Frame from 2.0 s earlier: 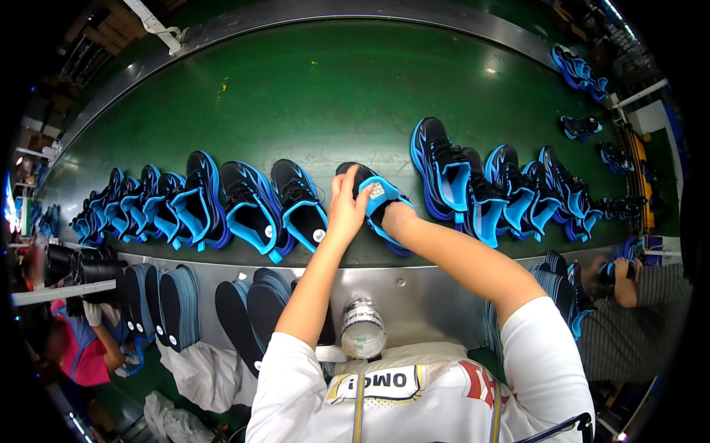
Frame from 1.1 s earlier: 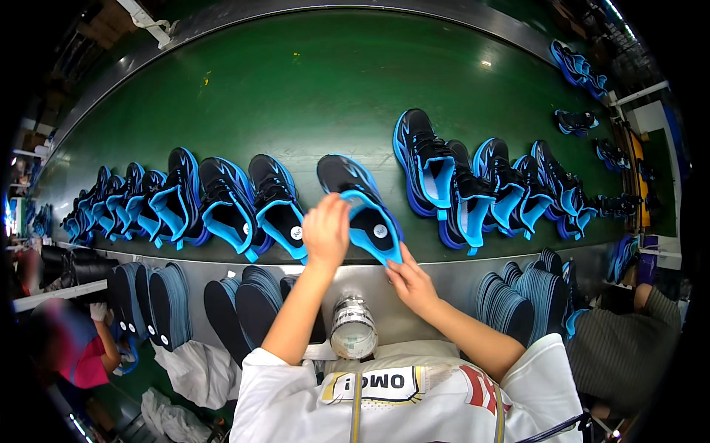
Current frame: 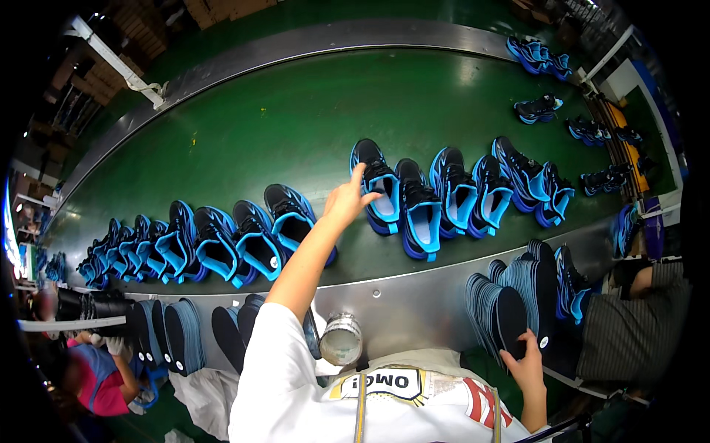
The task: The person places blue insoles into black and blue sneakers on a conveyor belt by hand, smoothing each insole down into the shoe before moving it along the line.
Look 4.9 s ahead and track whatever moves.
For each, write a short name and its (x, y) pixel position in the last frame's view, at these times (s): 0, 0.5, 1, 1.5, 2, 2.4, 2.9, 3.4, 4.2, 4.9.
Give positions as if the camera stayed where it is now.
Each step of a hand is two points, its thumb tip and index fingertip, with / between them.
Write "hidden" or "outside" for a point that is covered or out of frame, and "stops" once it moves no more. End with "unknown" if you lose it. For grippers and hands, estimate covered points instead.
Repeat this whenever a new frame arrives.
black and blue sneaker: (375, 186) (373, 217) (364, 217) (367, 219) (374, 220) (369, 217) (371, 229) (345, 226) (345, 219) (345, 219)
black and blue insole: (511, 321) (390, 229) (377, 230) (376, 227) (380, 231) (383, 234) (387, 250) (347, 233) (360, 231) (360, 231)
black and blue insole: hidden hidden hidden hidden hidden hidden hidden hidden (581, 222) (417, 228)
left hand: (377, 193)/(362, 168) (365, 201)/(351, 204) (369, 209)/(358, 216) (373, 210)/(361, 220) (366, 204)/(349, 193) (372, 222)/(363, 210) (368, 250)/(369, 243) (314, 210)/(309, 210) (416, 203)/(405, 183) (412, 199)/(397, 199)
right hand: (506, 353)/(522, 337) (408, 255)/(408, 251) (381, 256)/(390, 240) (378, 241)/(379, 239) (381, 245)/(382, 242) (380, 267)/(396, 260) (403, 289)/(401, 275) (478, 262)/(476, 239) (580, 266)/(580, 257) (422, 250)/(430, 239)

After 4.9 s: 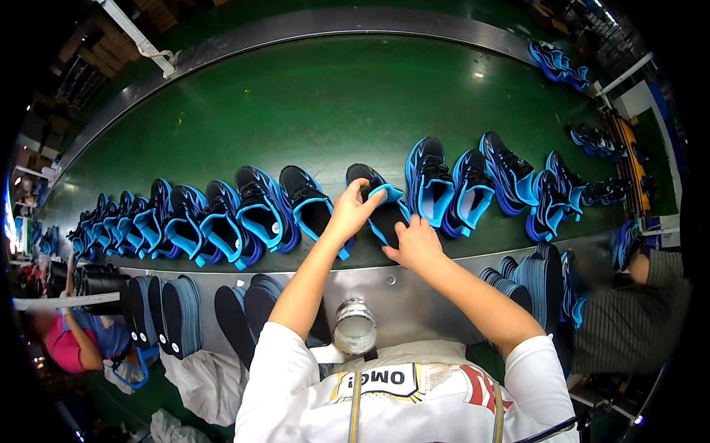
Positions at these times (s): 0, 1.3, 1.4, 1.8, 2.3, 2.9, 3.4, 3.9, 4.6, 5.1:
black and blue sneaker: (429, 181) (429, 181) (429, 181) (429, 181) (429, 181) (429, 181) (429, 181) (429, 181) (444, 206) (443, 204)
black and blue insole: hidden hidden hidden hidden hidden hidden hidden (538, 307) (457, 216) (453, 215)
left hand: (381, 190)/(368, 189) (382, 197)/(368, 177) (383, 196)/(367, 178) (397, 209)/(385, 197) (379, 195)/(367, 183) (370, 217)/(364, 217) (355, 205)/(351, 201) (411, 197)/(400, 212) (457, 185)/(439, 194) (458, 188)/(439, 198)
right hand: (390, 245)/(400, 234) (399, 236)/(392, 229) (396, 233)/(390, 227) (371, 220)/(365, 216) (393, 257)/(415, 255) (406, 267)/(405, 257) (446, 239)/(449, 226) (530, 334)/(545, 323) (471, 236)/(471, 235) (459, 241)/(464, 229)

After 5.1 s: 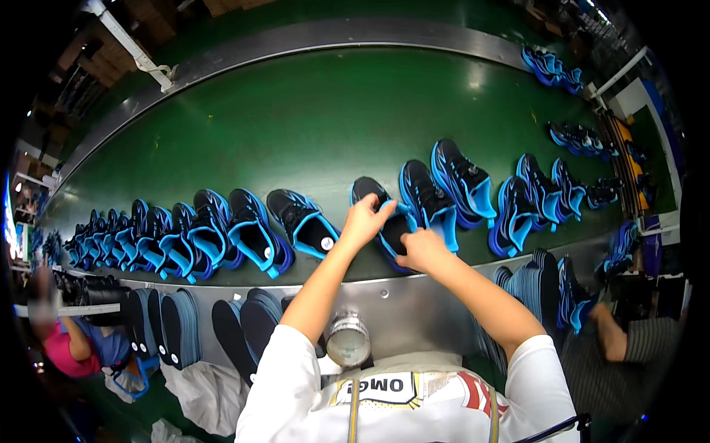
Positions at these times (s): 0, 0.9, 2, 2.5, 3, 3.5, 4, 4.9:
black and blue sneaker: (384, 221) (380, 222) (384, 226) (358, 220) stops
black and blue sneaker: (428, 203) (428, 203) (428, 203) (428, 203) (428, 203) (418, 210) (414, 214) (412, 215)
black and blue insole: (396, 233) (389, 231) (399, 248) (363, 233) (370, 233) stops
black and blue insole: hidden hidden hidden hidden (561, 299) (486, 257) (426, 220) (420, 223)
left hand: (395, 204)/(376, 215) (388, 206)/(374, 217) (388, 237)/(383, 232) (348, 209)/(345, 206) (330, 209)/(328, 219) (437, 204)/(424, 188) (426, 191)/(410, 205) (423, 196)/(414, 211)
right hand: (402, 260)/(410, 247) (391, 242)/(393, 238) (413, 287)/(414, 277) (425, 285)/(423, 264) (557, 326)/(569, 311) (500, 257)/(497, 258) (429, 235)/(434, 229) (431, 238)/(431, 234)

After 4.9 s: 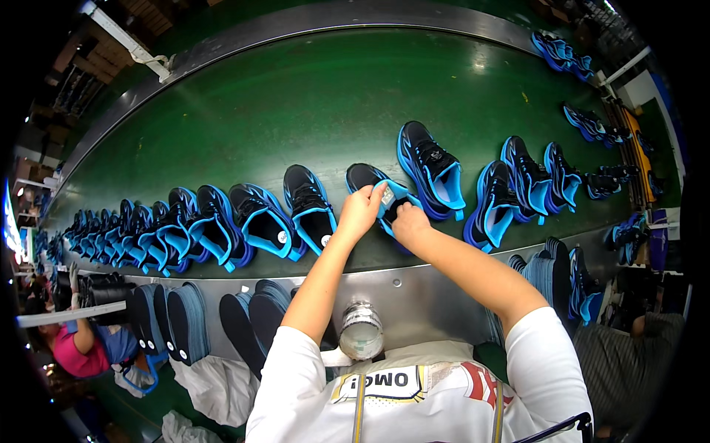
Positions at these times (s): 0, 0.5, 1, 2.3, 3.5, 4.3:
black and blue sneaker: (383, 205) (389, 205) (387, 201) (368, 209) stops
black and blue sneaker: (430, 171) (430, 171) (430, 171) (430, 171) (449, 205) (445, 203)
black and blue insole: hidden hidden hidden hidden (544, 250) (456, 215)
left hand: (385, 186)/(377, 201) (398, 192)/(387, 192) (403, 209)/(391, 197) (355, 200)/(348, 202) (448, 178)/(430, 188) (451, 181)/(435, 197)
right hand: (402, 230)/(404, 226) (400, 228)/(389, 222) (385, 225)/(382, 221) (459, 257)/(482, 234) (544, 283)/(556, 258) (469, 235)/(468, 228)

